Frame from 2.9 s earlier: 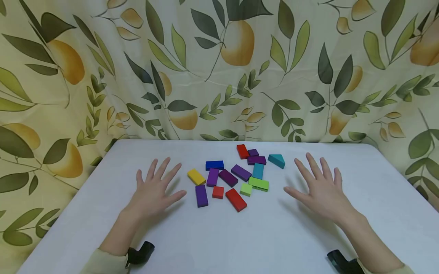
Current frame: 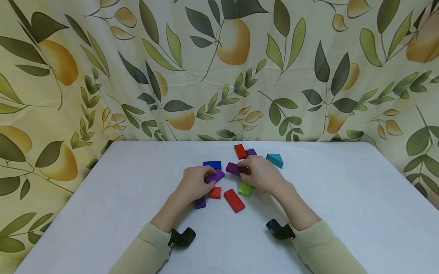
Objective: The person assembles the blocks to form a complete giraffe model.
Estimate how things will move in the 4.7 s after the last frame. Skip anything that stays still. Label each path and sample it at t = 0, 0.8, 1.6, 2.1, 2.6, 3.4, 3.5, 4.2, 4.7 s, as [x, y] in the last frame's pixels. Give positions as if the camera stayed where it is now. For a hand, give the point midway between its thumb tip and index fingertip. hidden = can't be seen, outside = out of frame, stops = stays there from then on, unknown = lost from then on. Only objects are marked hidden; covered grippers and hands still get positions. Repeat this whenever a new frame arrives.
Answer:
bright purple rectangular block: [215, 177] [219, 196] [218, 239] [219, 242] [218, 242] [219, 242] [219, 243] [218, 239] [218, 235]
dark plum rectangular block: [235, 170] [238, 164] [233, 191] [221, 213] [222, 226] [222, 228] [222, 228] [220, 225] [221, 221]
left hand: [224, 178] [226, 199] [225, 242] [223, 243] [222, 244] [222, 244] [222, 243] [221, 241] [221, 238]
right hand: [246, 172] [250, 167] [246, 194] [235, 214] [230, 227] [231, 235] [231, 235] [234, 223] [250, 188]

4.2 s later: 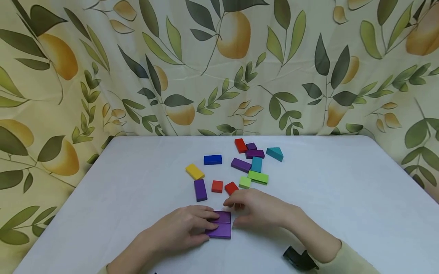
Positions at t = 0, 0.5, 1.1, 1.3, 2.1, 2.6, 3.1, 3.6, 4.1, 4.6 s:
purple rectangular block: [241, 164] [241, 164] [241, 164] [238, 164] [240, 166] [247, 193] [244, 214] [243, 224] stops
left hand: [223, 233] [222, 230] [223, 229] [222, 228] [223, 227] [224, 225] stops
right hand: [235, 215] [250, 182] [248, 163] [247, 165] [249, 168] [255, 196] [252, 215] [251, 225] stops

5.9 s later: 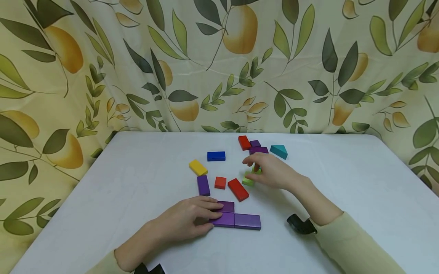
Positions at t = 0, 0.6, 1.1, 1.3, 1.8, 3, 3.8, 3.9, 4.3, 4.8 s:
blue rectangular block: [216, 156] [216, 156] [216, 156] [216, 156] [221, 153] [249, 202] [250, 208] stops
right hand: [252, 171] [238, 155] [228, 156] [227, 156] [233, 154] [261, 202] [261, 214] [261, 217] stops

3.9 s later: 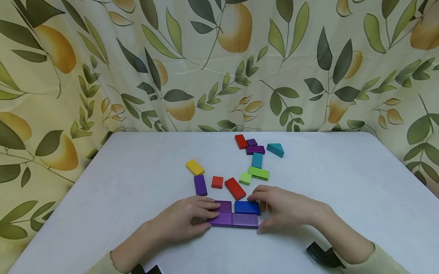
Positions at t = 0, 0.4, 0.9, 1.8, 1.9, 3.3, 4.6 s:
right hand: [258, 215] [256, 216] [255, 216] [255, 216] [255, 216] [253, 207] [241, 190]

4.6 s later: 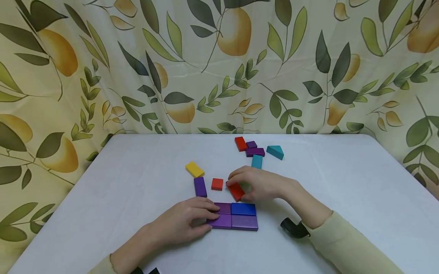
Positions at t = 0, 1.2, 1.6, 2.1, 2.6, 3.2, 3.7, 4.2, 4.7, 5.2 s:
purple rectangular block: [244, 222] [244, 222] [244, 222] [244, 222] [244, 222] [244, 222] [244, 222] [244, 222] [241, 218] [239, 213]
red rectangular block: [235, 191] [250, 239] [251, 247] [253, 247] [253, 247] [254, 245] [254, 244] [254, 244] [254, 241] [252, 234]
right hand: [241, 192] [250, 241] [250, 249] [254, 251] [254, 250] [253, 244] [253, 238] [253, 240] [254, 236] [253, 230]

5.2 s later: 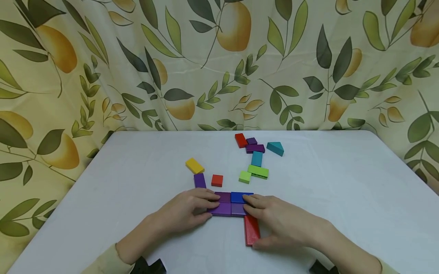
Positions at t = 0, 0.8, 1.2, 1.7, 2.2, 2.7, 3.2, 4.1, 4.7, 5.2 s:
deep violet rectangular block: [200, 181] [200, 181] [200, 181] [201, 184] [193, 203] [198, 232] [208, 229] [211, 229] stops
left hand: [224, 211] [222, 203] [210, 188] [209, 187] [201, 207] [206, 235] [216, 236] [221, 234] [222, 233] [228, 188]
right hand: [252, 226] [243, 218] [241, 222] unknown

